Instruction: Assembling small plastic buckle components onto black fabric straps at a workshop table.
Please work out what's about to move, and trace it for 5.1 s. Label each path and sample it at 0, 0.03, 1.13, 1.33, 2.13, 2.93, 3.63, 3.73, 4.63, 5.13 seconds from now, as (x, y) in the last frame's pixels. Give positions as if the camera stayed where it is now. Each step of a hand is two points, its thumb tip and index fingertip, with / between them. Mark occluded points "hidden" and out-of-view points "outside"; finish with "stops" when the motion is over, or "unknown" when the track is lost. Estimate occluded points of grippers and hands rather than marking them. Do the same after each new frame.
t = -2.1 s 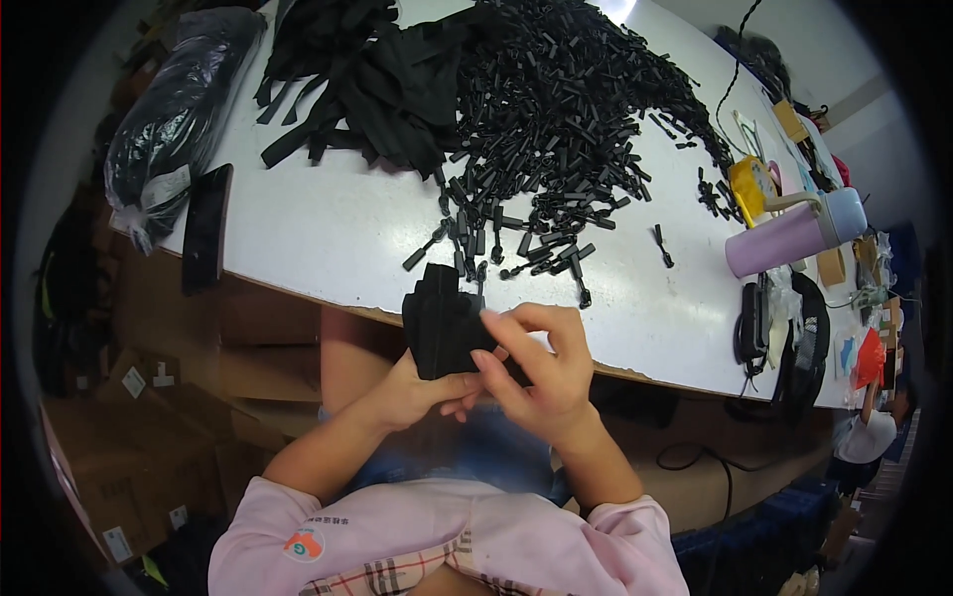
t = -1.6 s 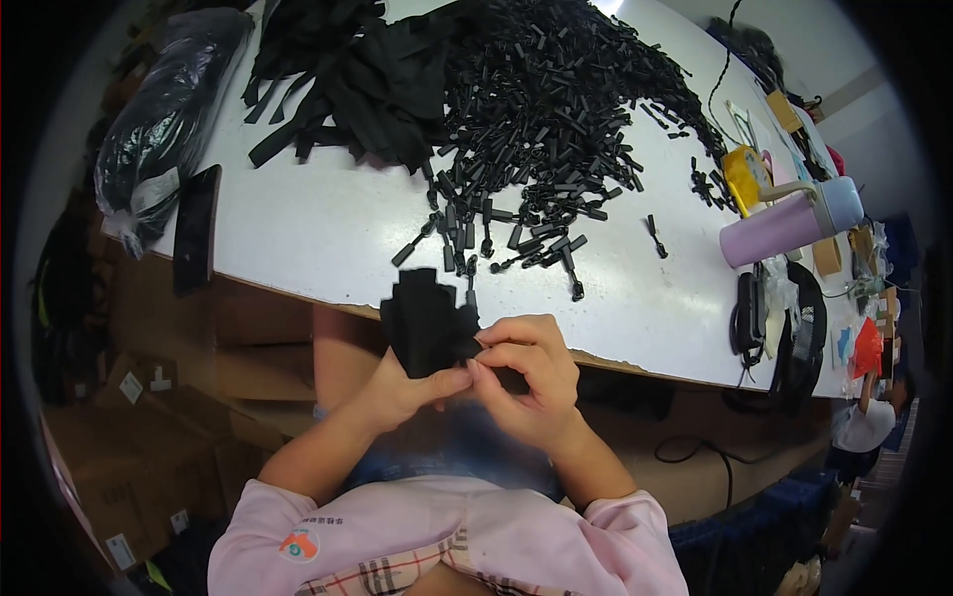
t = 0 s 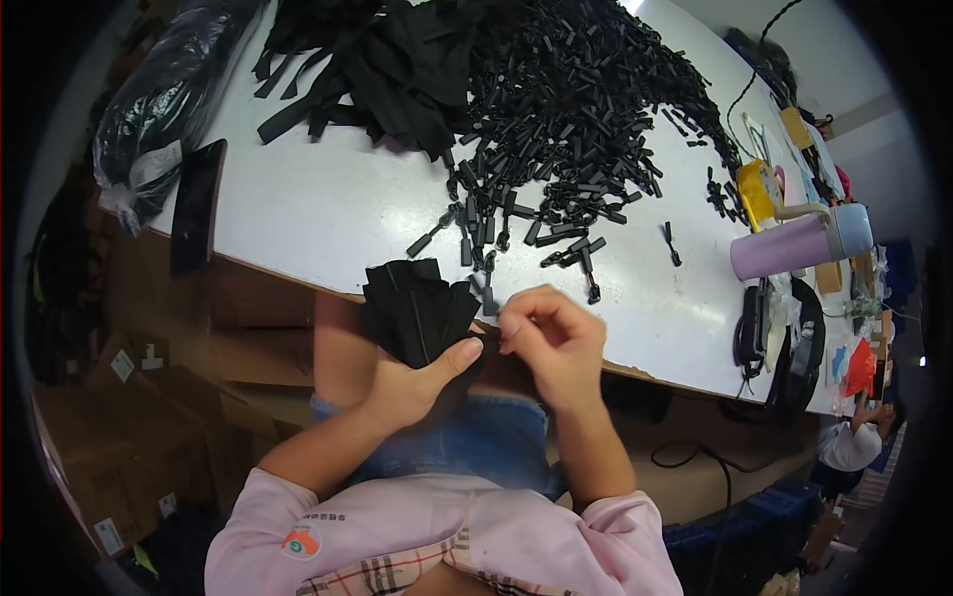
bundle of black fabric straps: (421, 317) (423, 318) (411, 336) (416, 321) (418, 323) (413, 329) (427, 332) (433, 332) (416, 349) (423, 313)
black plastic zipper slider: (496, 334) (488, 325) (485, 335) (496, 348) (493, 342) (472, 345) hidden hidden hidden hidden
left hand: (473, 345)/(473, 327) (478, 348)/(478, 330) (474, 350)/(475, 320) (477, 354)/(477, 331) (481, 350)/(482, 326) (466, 347)/(468, 329) (464, 368)/(472, 344) (471, 375)/(477, 349) (480, 367)/(480, 344) (469, 342)/(466, 323)
right hand: (505, 316)/(507, 308) (501, 330)/(502, 322) (489, 347)/(497, 335) (501, 352)/(502, 354) (499, 344)/(495, 346) (470, 364)/(477, 357) (479, 369)/(486, 343) (488, 355)/(495, 339) (495, 364)/(491, 365) (596, 301)/(613, 283)

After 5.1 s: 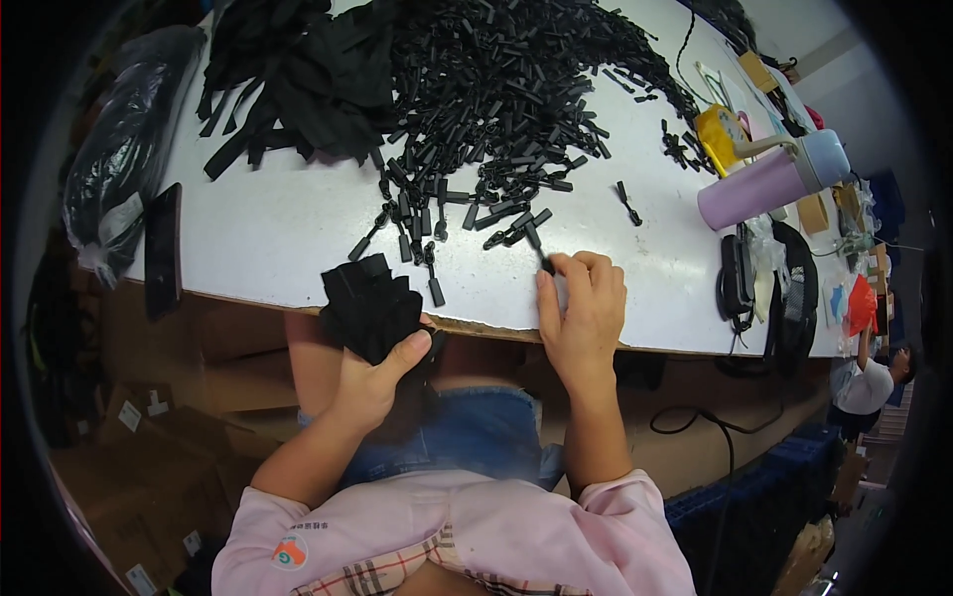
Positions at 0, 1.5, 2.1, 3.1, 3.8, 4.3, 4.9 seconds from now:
black plastic zipper slider: (539, 250) (444, 329) (444, 335) hidden hidden hidden hidden
black plastic zipper slider: (532, 225) (532, 225) (532, 225) (532, 225) (532, 225) (539, 226) (495, 271)
right hand: (554, 276)/(567, 254) (454, 338)/(458, 327) (449, 344)/(450, 341) (408, 340)/(407, 314) (446, 342)/(440, 345) (521, 246)/(530, 240) (457, 328)/(452, 310)

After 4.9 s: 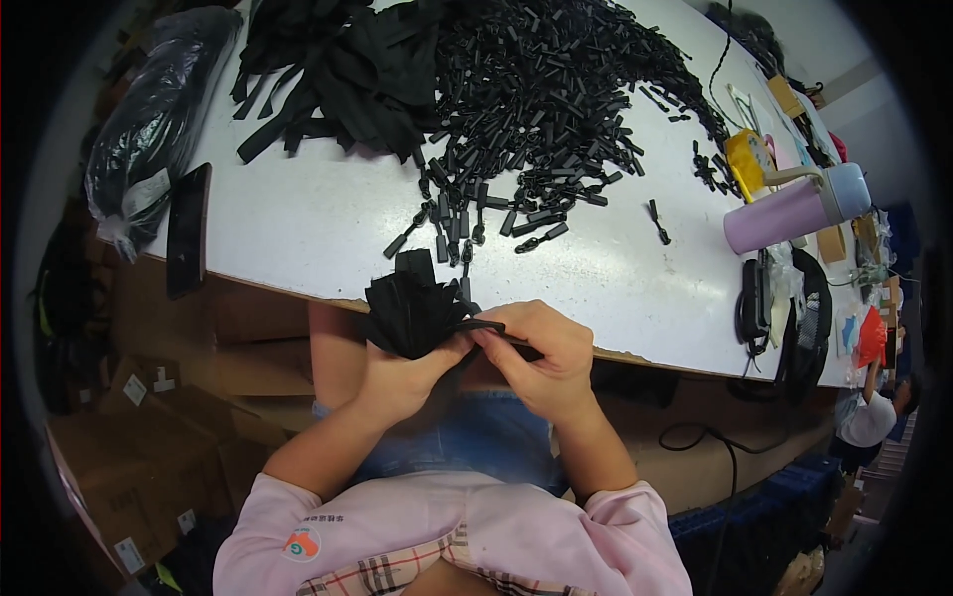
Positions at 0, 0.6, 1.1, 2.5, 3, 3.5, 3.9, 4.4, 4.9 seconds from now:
bundle of black fabric straps: (414, 311) (390, 307) (398, 312) (397, 300) (422, 372) (405, 297) (403, 302) (412, 300) (401, 296)
black plastic zipper slider: (529, 277) (471, 329) (477, 328) hidden hidden hidden hidden hidden hidden
left hand: (467, 339)/(466, 314) (462, 336)/(461, 316) (461, 332)/(467, 306) (435, 338)/(448, 309) (453, 368)/(462, 348) (453, 329)/(452, 312) (465, 338)/(460, 313) (465, 332)/(459, 317) (464, 324)/(464, 306)
right hand: (487, 332)/(485, 314) (477, 332)/(480, 332) (475, 335)/(478, 331) (440, 347)/(447, 330) (464, 340)/(461, 342) (523, 260)/(536, 256) (497, 327)/(489, 310) (494, 336)/(480, 311) (487, 325)/(485, 303)

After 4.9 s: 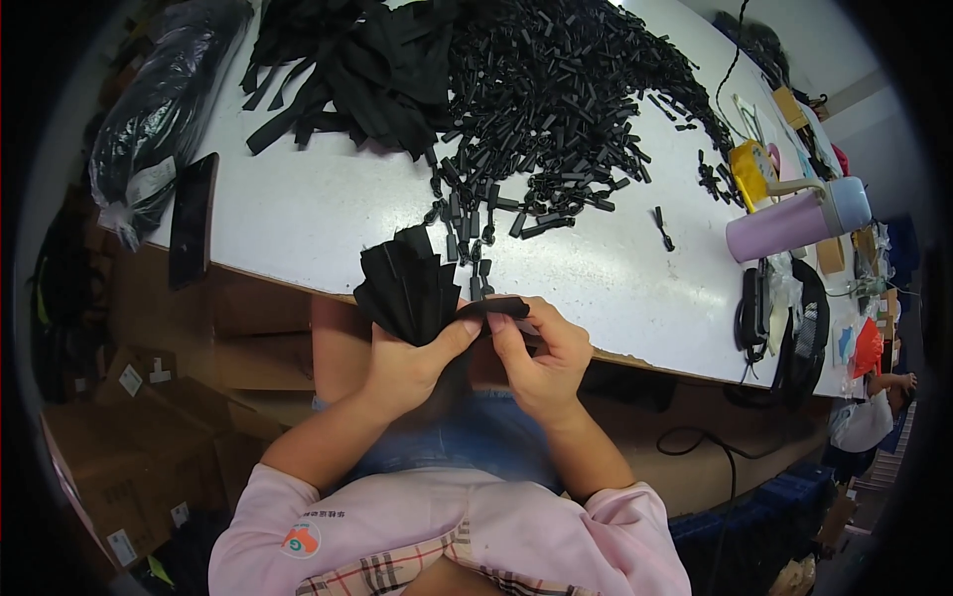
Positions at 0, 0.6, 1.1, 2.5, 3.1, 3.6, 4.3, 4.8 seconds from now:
bundle of black fabric straps: (410, 294) (394, 299) (403, 296) (398, 310) (431, 329) (445, 337) (377, 373) (244, 366)
left hand: (472, 323)/(473, 305) (458, 318)/(458, 292) (468, 329)/(477, 303) (470, 347)/(466, 323) (473, 367)/(468, 345) (494, 381)/(493, 359) (451, 389)/(441, 389) (270, 356)/(274, 342)
right hand: (495, 325)/(493, 302) (478, 325)/(487, 314) (480, 333)/(485, 330) (490, 330)/(487, 327) (489, 372)/(492, 358) (504, 383)/(503, 361) (450, 417)/(471, 411) (546, 352)/(556, 333)

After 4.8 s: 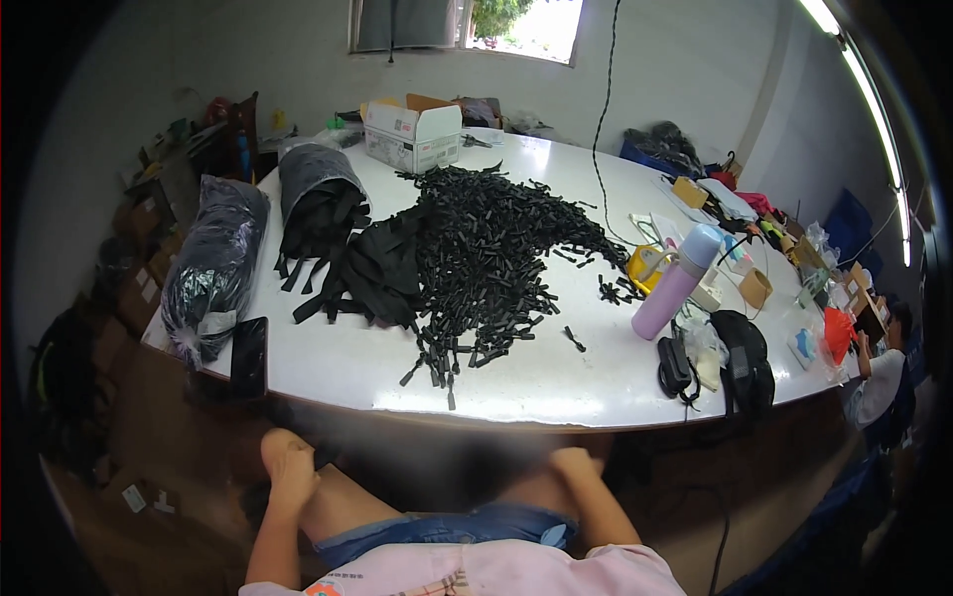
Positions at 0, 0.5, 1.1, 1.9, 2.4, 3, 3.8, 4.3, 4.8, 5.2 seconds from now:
bundle of black fabric straps: (283, 474) (275, 469) (270, 486) (256, 482) (323, 499) (426, 417) (433, 431) (434, 428) (421, 411) (414, 401)
left hand: (305, 468)/(309, 459) (295, 458)/(298, 451) (293, 471)/(296, 462) (283, 458)/(283, 452) (352, 470)/(351, 460) (457, 432)/(463, 429) (466, 449)/(464, 439) (474, 444)/(462, 420) (460, 422)/(453, 413) (445, 415)/(439, 405)
right hand: (519, 453)/(525, 440) (574, 423)/(584, 406) (552, 434)/(557, 422) (520, 461)/(526, 453) (489, 477)/(492, 474) (494, 380)/(496, 352) (475, 441)/(472, 442) (475, 429)/(474, 437) (466, 415)/(465, 421) (516, 370)/(517, 359)

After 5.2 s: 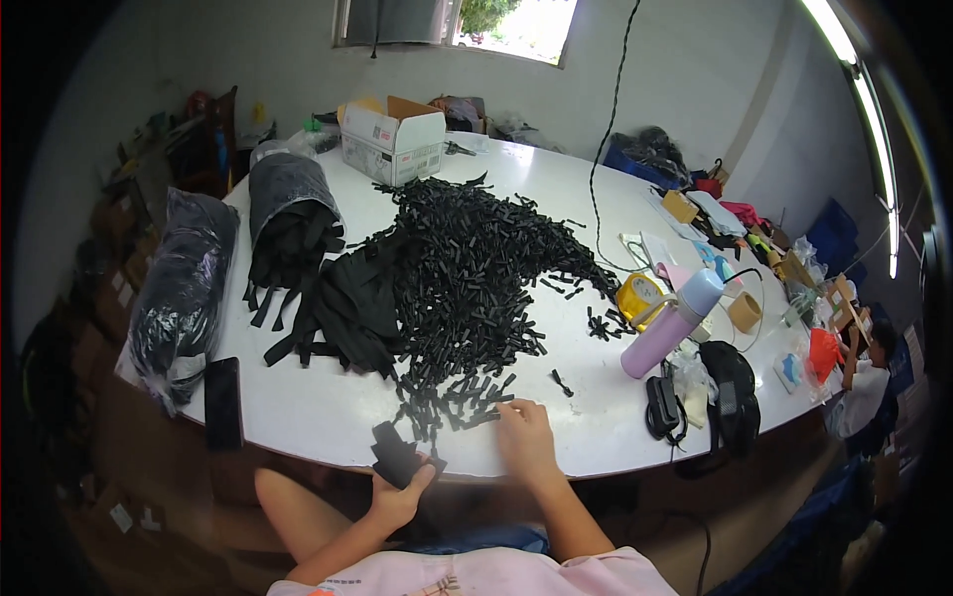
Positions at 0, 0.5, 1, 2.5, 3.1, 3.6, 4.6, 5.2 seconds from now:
bundle of black fabric straps: (398, 456) (394, 449) (395, 458) (406, 482) (402, 481) (402, 484) (410, 496) (420, 479)
black plastic zipper slider: (484, 419) (486, 418) (492, 427) (452, 481) (447, 493) (444, 491) (441, 504) hidden
left hand: (430, 470)/(424, 459) (420, 469)/(421, 460) (428, 478)/(420, 466) (446, 489)/(441, 476) (440, 499)/(441, 487) (437, 497)/(437, 483) (437, 508)/(436, 500) (439, 505)/(441, 496)
right hand: (503, 421)/(504, 410) (504, 424)/(505, 419) (513, 424)/(514, 423) (457, 488)/(458, 483) (453, 496)/(454, 497) (448, 498)/(445, 499) (448, 513)/(450, 504) (433, 503)/(437, 497)

